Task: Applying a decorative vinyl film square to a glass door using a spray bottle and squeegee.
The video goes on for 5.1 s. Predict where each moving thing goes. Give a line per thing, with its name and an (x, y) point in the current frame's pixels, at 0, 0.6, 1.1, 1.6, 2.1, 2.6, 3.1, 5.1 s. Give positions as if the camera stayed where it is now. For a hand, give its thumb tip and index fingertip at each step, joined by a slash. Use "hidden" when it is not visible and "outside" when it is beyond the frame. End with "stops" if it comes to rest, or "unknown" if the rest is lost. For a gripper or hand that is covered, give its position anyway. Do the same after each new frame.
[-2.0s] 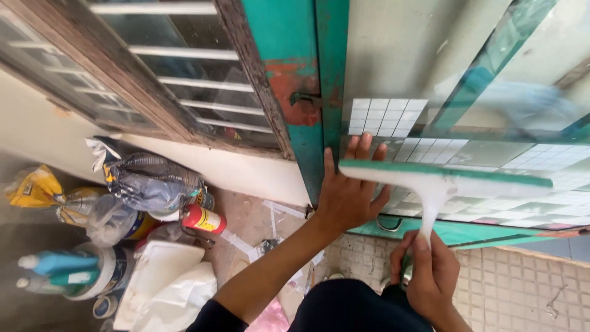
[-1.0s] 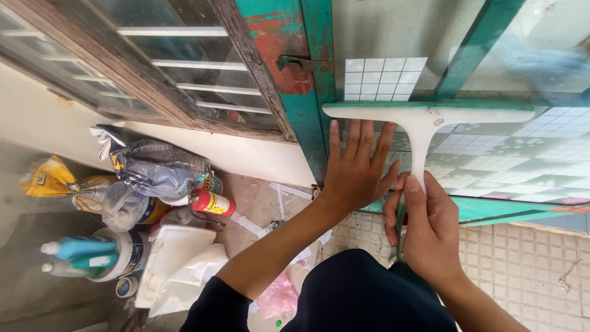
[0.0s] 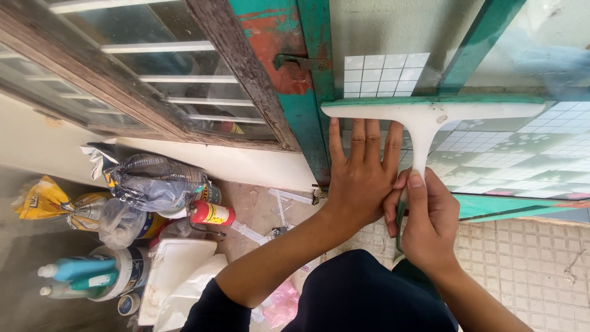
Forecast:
white and green squeegee: (424, 123) (439, 127) (442, 127) (441, 126) (441, 125) (444, 122) (571, 191) hidden
left hand: (403, 161)/(399, 120) (422, 163)/(398, 118) (423, 165)/(399, 119) (417, 158)/(399, 115) (416, 160)/(400, 117) (406, 158)/(399, 115) (423, 168)/(396, 112) (393, 147)/(399, 120)
right hand: (418, 174)/(395, 188) (431, 178)/(409, 192) (431, 177)/(412, 193) (430, 175)/(409, 192) (432, 175)/(410, 191) (436, 173)/(410, 188) outside/(555, 184) unknown

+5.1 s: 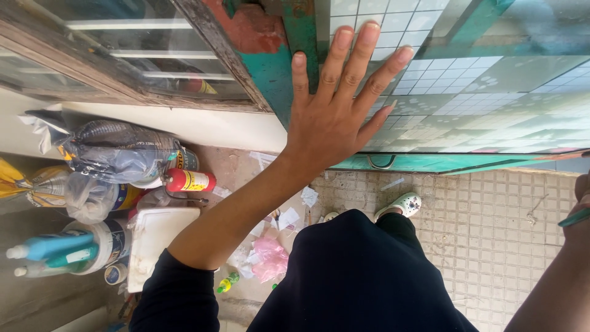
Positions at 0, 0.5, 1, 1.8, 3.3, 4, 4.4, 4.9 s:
white and green squeegee: hidden hidden (571, 213) (572, 192) (466, 75) (462, 69) (467, 65) (464, 63)
left hand: (395, 95)/(407, 58) (387, 102)/(405, 67) (385, 103)/(399, 65) (393, 131)/(412, 89) (408, 104)/(389, 71) (418, 111)/(407, 61) (428, 111)/(400, 61) (425, 103)/(397, 57)

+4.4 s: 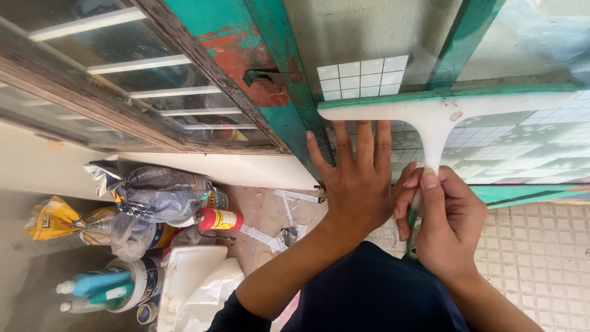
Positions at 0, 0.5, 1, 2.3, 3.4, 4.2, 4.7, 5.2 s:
white and green squeegee: (436, 124) (434, 122) (437, 116) (441, 108) (444, 103) outside outside outside
left hand: (413, 160)/(384, 119) (412, 152)/(382, 116) (413, 151)/(384, 112) (406, 156)/(387, 109) (411, 164)/(384, 114) (409, 164)/(377, 120) (371, 126)/(236, 120) (365, 123)/(235, 116)
right hand: (430, 173)/(408, 192) (427, 172)/(406, 184) (432, 170)/(408, 179) (437, 162)/(408, 169) (438, 162)/(407, 170) outside/(568, 202) (574, 271)/(542, 280) outside/(559, 290)

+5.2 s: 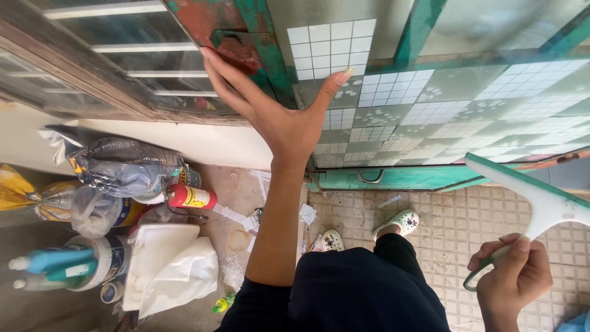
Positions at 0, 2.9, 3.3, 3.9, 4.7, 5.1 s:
white and green squeegee: (550, 208) hidden (332, 250) (325, 245) (318, 255) (315, 253)
grey translucent film square with dots: hidden hidden hidden (282, 256) (265, 243) (263, 242)
left hand: (340, 76)/(206, 56) (230, 164)/(196, 140) (314, 276)/(316, 274) (290, 257)/(292, 261) (268, 247)/(271, 248) (269, 251)/(268, 251)

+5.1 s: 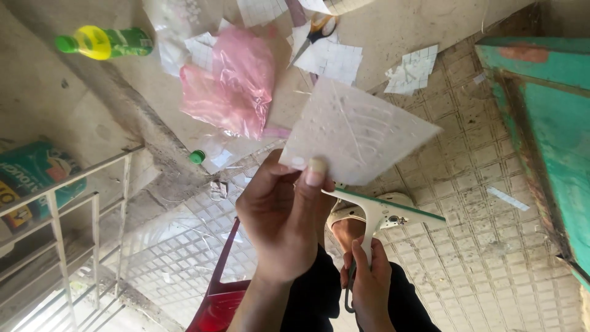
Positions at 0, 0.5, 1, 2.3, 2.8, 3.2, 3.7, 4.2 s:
white and green squeegee: (376, 212) (395, 256) hidden hidden hidden hidden hidden hidden
right hand: (355, 241)/(352, 251) (373, 283)/(378, 303) unknown

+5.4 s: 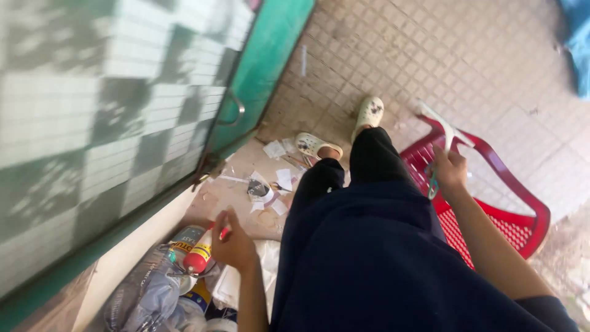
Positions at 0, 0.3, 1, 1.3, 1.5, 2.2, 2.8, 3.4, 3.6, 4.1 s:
white and green squeegee: (449, 132) (469, 134) (495, 190) (485, 196) (491, 202) (528, 122) outside outside outside outside
grey translucent film square with dots: (228, 215) (268, 188) (293, 174) (290, 168) (302, 157) (416, 137) (515, 214) (526, 254) (554, 284) (401, 268)
blue spray bottle: (431, 172) (431, 172) (431, 172) (447, 181) (448, 183) (461, 126) (407, 137) (431, 149) (446, 155) (507, 164)
left hand: (232, 210)/(224, 212) (266, 187)/(253, 188) (290, 171)/(284, 174) (287, 163)/(278, 162) (306, 151)/(293, 155) (423, 131)/(409, 131) (536, 186)/(522, 180) (538, 259)/(514, 239) (569, 274)/(544, 255) (384, 277)/(394, 245)
right hand: (435, 146)/(433, 166) (455, 146)/(448, 151) (464, 195)/(472, 205) (460, 196)/(460, 207) (465, 197)/(464, 206) (502, 142)/(509, 151) (558, 153)/(583, 165) (570, 321)/outside (555, 306)/(585, 242) outside

